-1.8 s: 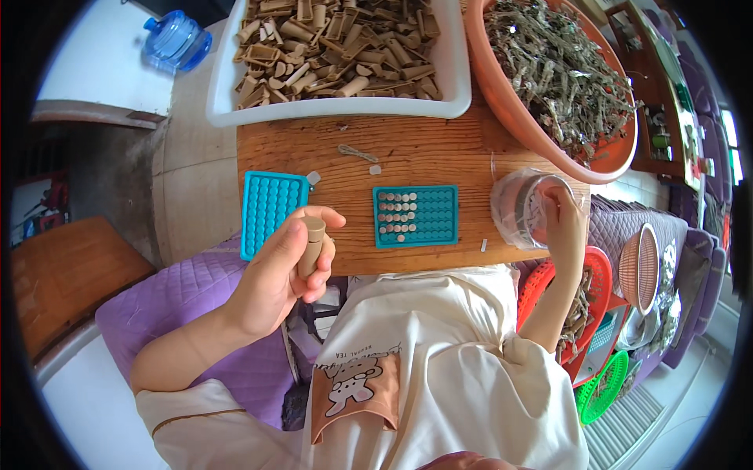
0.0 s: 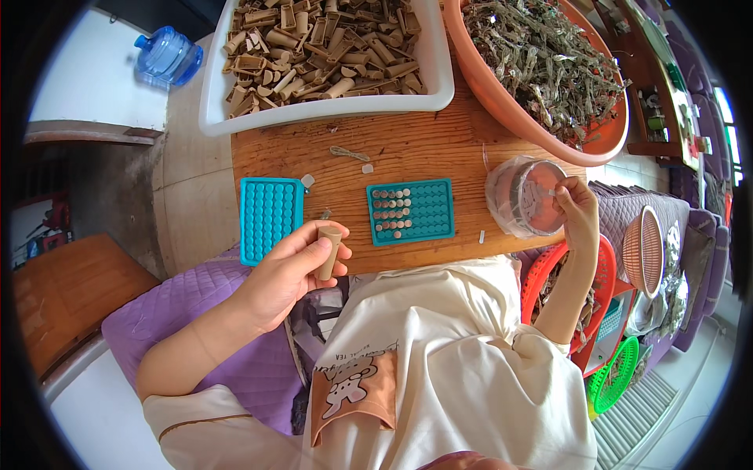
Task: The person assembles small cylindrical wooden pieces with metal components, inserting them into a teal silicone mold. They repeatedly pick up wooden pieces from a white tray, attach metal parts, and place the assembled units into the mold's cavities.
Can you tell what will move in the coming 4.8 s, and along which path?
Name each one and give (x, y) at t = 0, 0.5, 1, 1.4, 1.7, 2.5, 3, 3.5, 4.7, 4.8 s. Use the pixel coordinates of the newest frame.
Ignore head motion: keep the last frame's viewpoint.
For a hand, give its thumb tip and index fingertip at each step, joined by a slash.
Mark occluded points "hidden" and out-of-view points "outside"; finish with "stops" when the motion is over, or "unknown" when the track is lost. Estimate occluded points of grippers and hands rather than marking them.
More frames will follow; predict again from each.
brown cork-shaped cylinder with wire light: hidden (335, 251) (340, 262) (339, 263) (341, 263) (336, 256) (338, 253) (320, 228) (344, 289) (345, 286)
small white plastic tab: (553, 192) (552, 185) (362, 232) (360, 248) (358, 244) (349, 233) (351, 235) hidden hidden hidden
right hand: (558, 185)/(558, 189) (556, 186)/(558, 171) (382, 251)/(376, 227) (387, 259)/(381, 249) (378, 266)/(380, 248) (364, 235)/(361, 224) (358, 226)/(358, 228) (364, 202)/(367, 196) (338, 304)/(323, 283) (337, 301)/(323, 281)

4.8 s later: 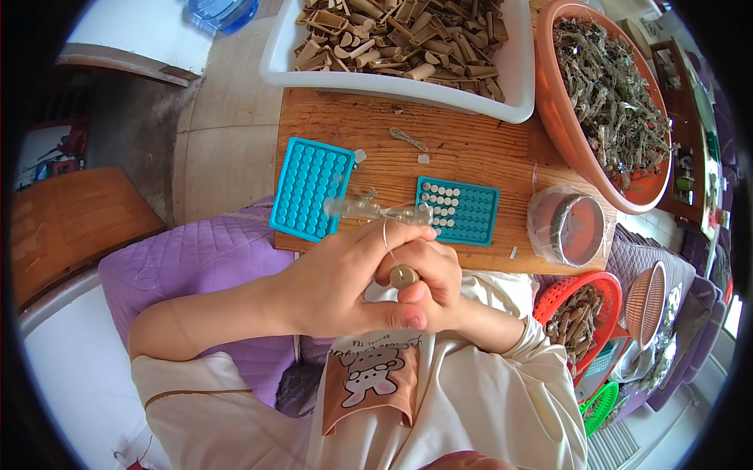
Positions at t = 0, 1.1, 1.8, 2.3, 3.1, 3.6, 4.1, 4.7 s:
coiled wire light with metal module: (409, 139) (394, 131) (400, 245) (412, 244) (381, 276) (377, 268) (343, 228) (377, 263)
brown half-cylinder housing: hidden hidden hidden hidden hidden (414, 127) (387, 158) (384, 176)
left hand: (421, 337)/(426, 224) (362, 261)/(370, 252) (395, 211)/(382, 164) (376, 178)/(377, 170) (400, 214)/(409, 200) (373, 172)/(374, 153) (361, 160)/(352, 146) (386, 182)/(404, 165)
right hand: (393, 291)/(377, 266) (416, 135)/(413, 118) (401, 177)/(409, 151) (396, 167)/(393, 161) (445, 4)/(445, 5) (415, 159)/(431, 104) (383, 192)/(400, 146) (382, 204)/(403, 179)

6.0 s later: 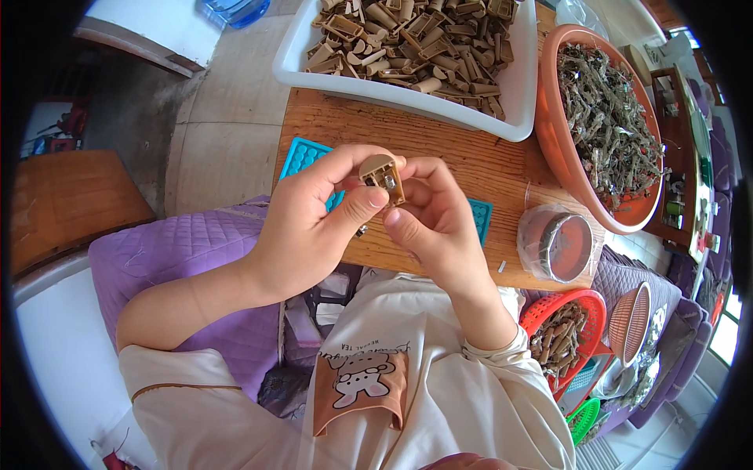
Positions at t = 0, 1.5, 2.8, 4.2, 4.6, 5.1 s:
brown half-cylinder housing: (384, 180) (387, 211) (396, 230) (396, 246) (400, 245) (405, 251)
stack of silver button batteries: hidden hidden hidden hidden (444, 217) (419, 252)
left hand: (390, 197)/(395, 169) (390, 209)/(397, 184) (396, 241)/(410, 220) (394, 255)/(407, 241) (398, 254)/(411, 239) (401, 264)/(414, 242)
right hand: (390, 209)/(398, 179) (403, 222)/(403, 193) (451, 225)/(459, 210) (445, 229)/(451, 211) (449, 223)/(451, 212) (424, 256)/(433, 251)

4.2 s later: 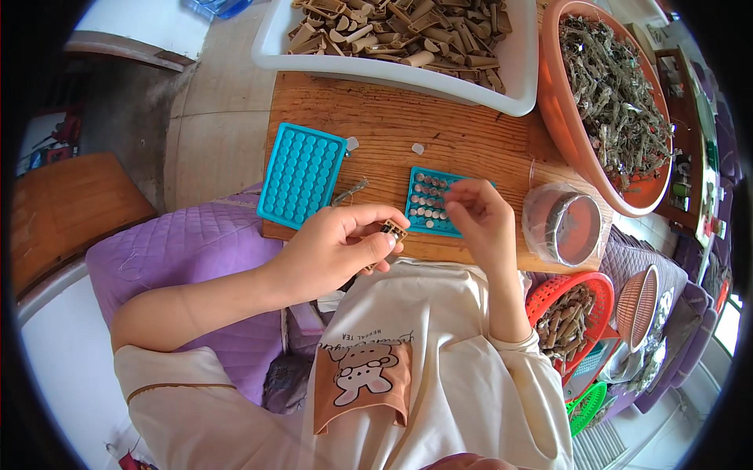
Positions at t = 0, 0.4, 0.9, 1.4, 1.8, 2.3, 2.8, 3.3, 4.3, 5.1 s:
coiled wire light with metal module: hidden hidden hidden hidden hidden hidden hidden (345, 226) hidden (346, 113)
brown half-cylinder housing: (392, 231) (395, 231) (401, 238) (391, 229) (386, 234) (384, 208) (374, 213) (353, 180) (359, 143) (365, 170)
brown half-cylinder cover: hidden hidden hidden hidden hidden hidden hidden (486, 16) (378, 174) (410, 175)
stack of silver button batteries: hidden (445, 198) (416, 238) (396, 232) (388, 235) (387, 205) (379, 201) (357, 166) (365, 144) (379, 170)
left hand: (389, 242)/(404, 226) (393, 241)/(408, 224) (396, 252)/(411, 227) (381, 242)/(396, 217) (374, 243)/(387, 227) (384, 219)/(401, 203) (383, 209)/(395, 197) (357, 172)/(367, 149) (353, 159)/(364, 114) (374, 201)/(375, 140)
right hand: (445, 211)/(451, 192) (451, 204)/(452, 192) (421, 241)/(430, 237) (403, 241)/(408, 234) (396, 245)/(402, 230) (402, 122)/(409, 92) (414, 28)/(426, 25) (473, 24)/(491, 11) (391, 184)/(397, 143) (400, 195)/(399, 165)

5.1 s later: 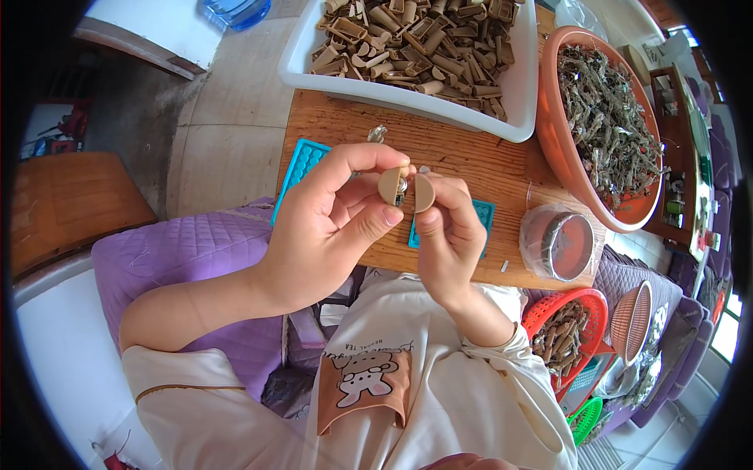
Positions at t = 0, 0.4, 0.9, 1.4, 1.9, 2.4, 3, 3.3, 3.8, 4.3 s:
coiled wire light with metal module: (376, 135) (375, 138) (371, 135) (368, 182) (355, 185) (360, 228) (365, 273) (365, 281) stops
brown half-cylinder housing: (391, 186) (395, 192) (393, 184) (404, 246) (389, 217) (403, 244) (393, 238) (396, 251) stops
brown half-cylinder cover: (424, 193) (417, 193) (408, 188) (414, 251) (398, 220) (409, 248) (398, 241) (400, 253) stops
left hand: (397, 212)/(400, 160) (400, 218)/(403, 167) (400, 215)/(402, 163) (426, 283)/(422, 230) (410, 240)/(410, 215) (411, 244)/(426, 229) (397, 232)/(406, 216) (402, 245)/(410, 233) stops
right hand: (414, 210)/(414, 183) (403, 215)/(403, 184) (388, 212)/(397, 187) (340, 233)/(350, 214) (346, 238)/(349, 226) (401, 281)/(386, 278) (559, 237)/(559, 232) (559, 231)/(559, 227) (566, 241)/(568, 236) (572, 237)/(570, 227)

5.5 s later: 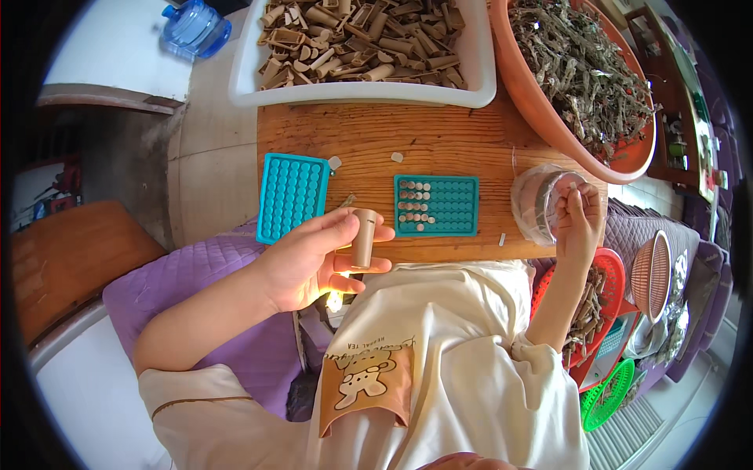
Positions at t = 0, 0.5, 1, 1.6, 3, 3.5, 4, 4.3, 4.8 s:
coiled wire light with metal module: (334, 302) (333, 308) (331, 305) (331, 308) (331, 316) (333, 319) hidden hidden hidden
brown half-cylinder housing: (360, 237) (359, 236) (364, 247) (363, 251) (364, 265) (375, 272) hidden hidden hidden
brown half-cylinder cover: (366, 239) (365, 237) (369, 248) (368, 252) (369, 267) (379, 276) hidden hidden hidden
small white plastic tab: (569, 192) (460, 195) (386, 234) (379, 236) (375, 245) hidden hidden hidden hidden
left hand: (355, 215)/(378, 221) (348, 210)/(377, 219) (359, 221)/(384, 222) (360, 228)/(381, 223) (358, 237)/(376, 251) (371, 242)/(387, 240) (356, 226)/(364, 215) (358, 231)/(367, 218) (360, 233)/(372, 223)
right hand: (573, 191)/(574, 180) (471, 198)/(469, 181) (406, 233)/(408, 220) (397, 237)/(396, 234) (386, 240)/(389, 240) (400, 271)/(388, 241) (622, 301)/(628, 290) (577, 184)/(576, 157) (396, 33)/(401, 27)

